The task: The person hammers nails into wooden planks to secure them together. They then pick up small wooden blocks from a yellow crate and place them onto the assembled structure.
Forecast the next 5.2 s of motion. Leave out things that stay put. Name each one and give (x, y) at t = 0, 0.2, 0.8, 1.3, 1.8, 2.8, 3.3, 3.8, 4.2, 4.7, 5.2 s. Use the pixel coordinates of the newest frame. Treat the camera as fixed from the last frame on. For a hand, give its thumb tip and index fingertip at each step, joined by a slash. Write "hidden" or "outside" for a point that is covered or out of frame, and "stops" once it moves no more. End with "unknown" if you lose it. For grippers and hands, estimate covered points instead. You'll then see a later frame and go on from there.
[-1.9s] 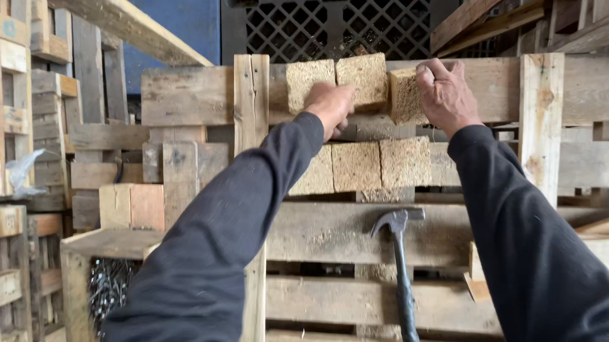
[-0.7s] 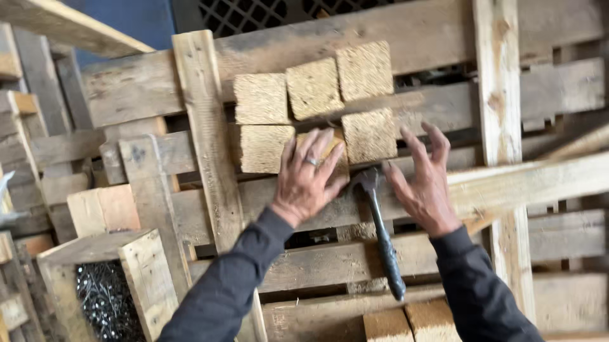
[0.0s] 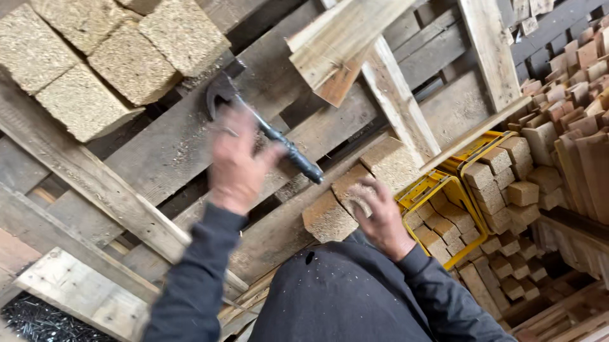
pressed chipboard block: (391, 163) (391, 163) (425, 159) (473, 122) (475, 127) (497, 116) (495, 117) (480, 122) (479, 106) stops
pressed chipboard block: (354, 188) (354, 188) (354, 188) (354, 188) (354, 188) (354, 188) (354, 188) (354, 188) (354, 188) (354, 188) (366, 182)
pressed chipboard block: (328, 219) (328, 219) (328, 219) (328, 219) (328, 219) (328, 219) (328, 219) (328, 219) (328, 219) (328, 219) (313, 215)
left hand: (286, 151)/(243, 102) (357, 226)/(332, 179) (406, 190)/(365, 153) (472, 152)/(426, 122) (438, 156)/(429, 129) (468, 139)/(446, 99) (473, 123)/(456, 89) (456, 131)/(441, 104) (470, 124)/(452, 96) (340, 219)/(298, 186) (327, 228)/(302, 188)
right hand: (353, 207)/(351, 189) (390, 187)/(398, 147) (433, 161)/(405, 141) (454, 151)/(483, 98) (477, 169)/(487, 124) (468, 157)/(461, 143) (445, 153)/(433, 165) (453, 150)/(433, 166) (437, 157)/(429, 175) (381, 206)/(367, 167) (375, 203)/(365, 173)

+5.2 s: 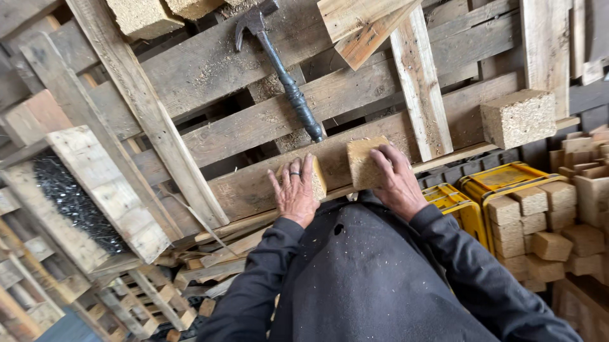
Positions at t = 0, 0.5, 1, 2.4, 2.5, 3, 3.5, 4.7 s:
pressed chipboard block: (369, 162) (383, 162) (395, 158) (400, 147) stops
pressed chipboard block: (309, 181) (299, 179) (299, 179) (297, 170) (305, 167) (316, 180) (310, 174) (296, 177)
left hand: (321, 201)/(307, 152) (379, 159)/(369, 140) (388, 142)/(387, 136) (323, 172)/(278, 174) (328, 181)/(285, 169) (329, 218)/(261, 183) (324, 211)/(282, 163) (289, 162)/(284, 154)
right hand: (374, 189)/(371, 152) (383, 188)/(397, 152) (407, 183)/(411, 149) (376, 181)/(366, 168) (362, 183)/(352, 164) (338, 185)/(326, 158) (342, 169)/(327, 161) (324, 177)/(324, 166)

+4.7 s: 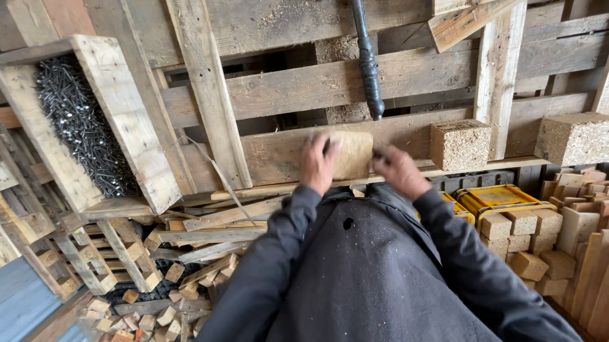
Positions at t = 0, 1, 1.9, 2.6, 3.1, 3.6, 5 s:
reddish wooden plank: hidden outside (587, 125) (501, 184) (527, 185) (549, 189) (533, 176)
left hand: (338, 138)/(332, 129) (481, 23)/outside (427, 178)/(428, 184) (334, 178)/(310, 159) (488, 179)/(498, 144) (532, 183)/(558, 142) (468, 138)/(464, 116)
right hand: (369, 161)/(367, 150) (417, 157)/(414, 148) outside (593, 170)/(599, 162) (550, 182)/(588, 155) (506, 173)/(559, 164) (579, 132)/(600, 128)

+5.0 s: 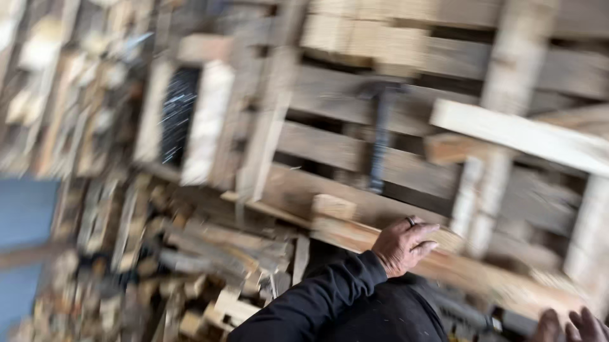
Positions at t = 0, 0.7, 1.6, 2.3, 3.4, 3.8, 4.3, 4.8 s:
reddish wooden plank: (447, 268) hidden hidden hidden hidden (432, 269) stops
handful of steel nails: hidden (174, 167) (185, 168) (189, 125) (197, 133) (291, 171) (396, 300) (383, 229)
left hand: (432, 243)/(433, 224) (162, 168)/(163, 163) (173, 166)/(173, 163) (167, 113)/(180, 114) (187, 125)/(184, 123) (285, 151)/(290, 148) (393, 297)/(398, 301) (390, 228)/(388, 227)
right hand: (549, 298)/(571, 304) (188, 160)/(177, 147) (199, 162)/(196, 154) (199, 132)/(200, 131) (198, 123)/(195, 121) (301, 170)/(302, 169) (413, 308)/(413, 302) (394, 204)/(397, 198)

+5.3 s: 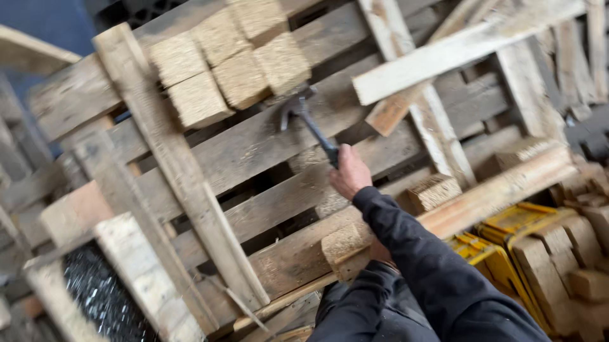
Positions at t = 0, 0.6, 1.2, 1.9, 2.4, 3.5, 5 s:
claw hammer with dark handle: (320, 138) (472, 266) (523, 277) (599, 251) (603, 246) outside (528, 228)
handful of steel nails: (399, 214) (410, 216) (505, 171) (523, 172) (514, 159) (506, 150) (498, 181)
left hand: (412, 234)/(406, 226) (425, 213)/(420, 211) (520, 171)/(514, 164) (539, 181)/(543, 174) (520, 161)/(516, 155) (511, 143)/(510, 140) (500, 161)/(503, 161)
right hand: (331, 165)/(340, 150) (453, 301)/(458, 290) (499, 295)/(499, 297) (568, 270)/(550, 270) (577, 264)/(561, 273) outside/(597, 269) (512, 244)/(499, 249)

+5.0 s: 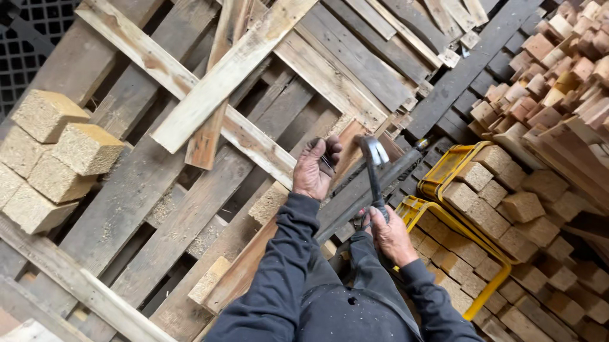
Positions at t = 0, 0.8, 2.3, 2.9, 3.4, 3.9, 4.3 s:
reddish wooden plank: (271, 233) (271, 233) (271, 233) (271, 233) (271, 233) (289, 211) (286, 201)
claw hammer with dark handle: (376, 190) (390, 206) (390, 191) (392, 180) (385, 188) (377, 219) (373, 185)
handful of steel nails: (326, 160) (328, 149) (312, 130) (306, 123) (304, 129) hidden hidden
left hand: (319, 142)/(323, 140) (343, 142)/(338, 138) (311, 122)/(313, 123) (312, 126)/(307, 118) (306, 111)/(311, 123) (287, 245)/(245, 221) (281, 225)/(254, 214)
right hand: (372, 209)/(368, 216) (383, 226)/(382, 233) (385, 201)/(386, 216) (386, 196)/(390, 208) (384, 210)/(389, 222) (395, 243)/(404, 233) (393, 207)/(404, 193)

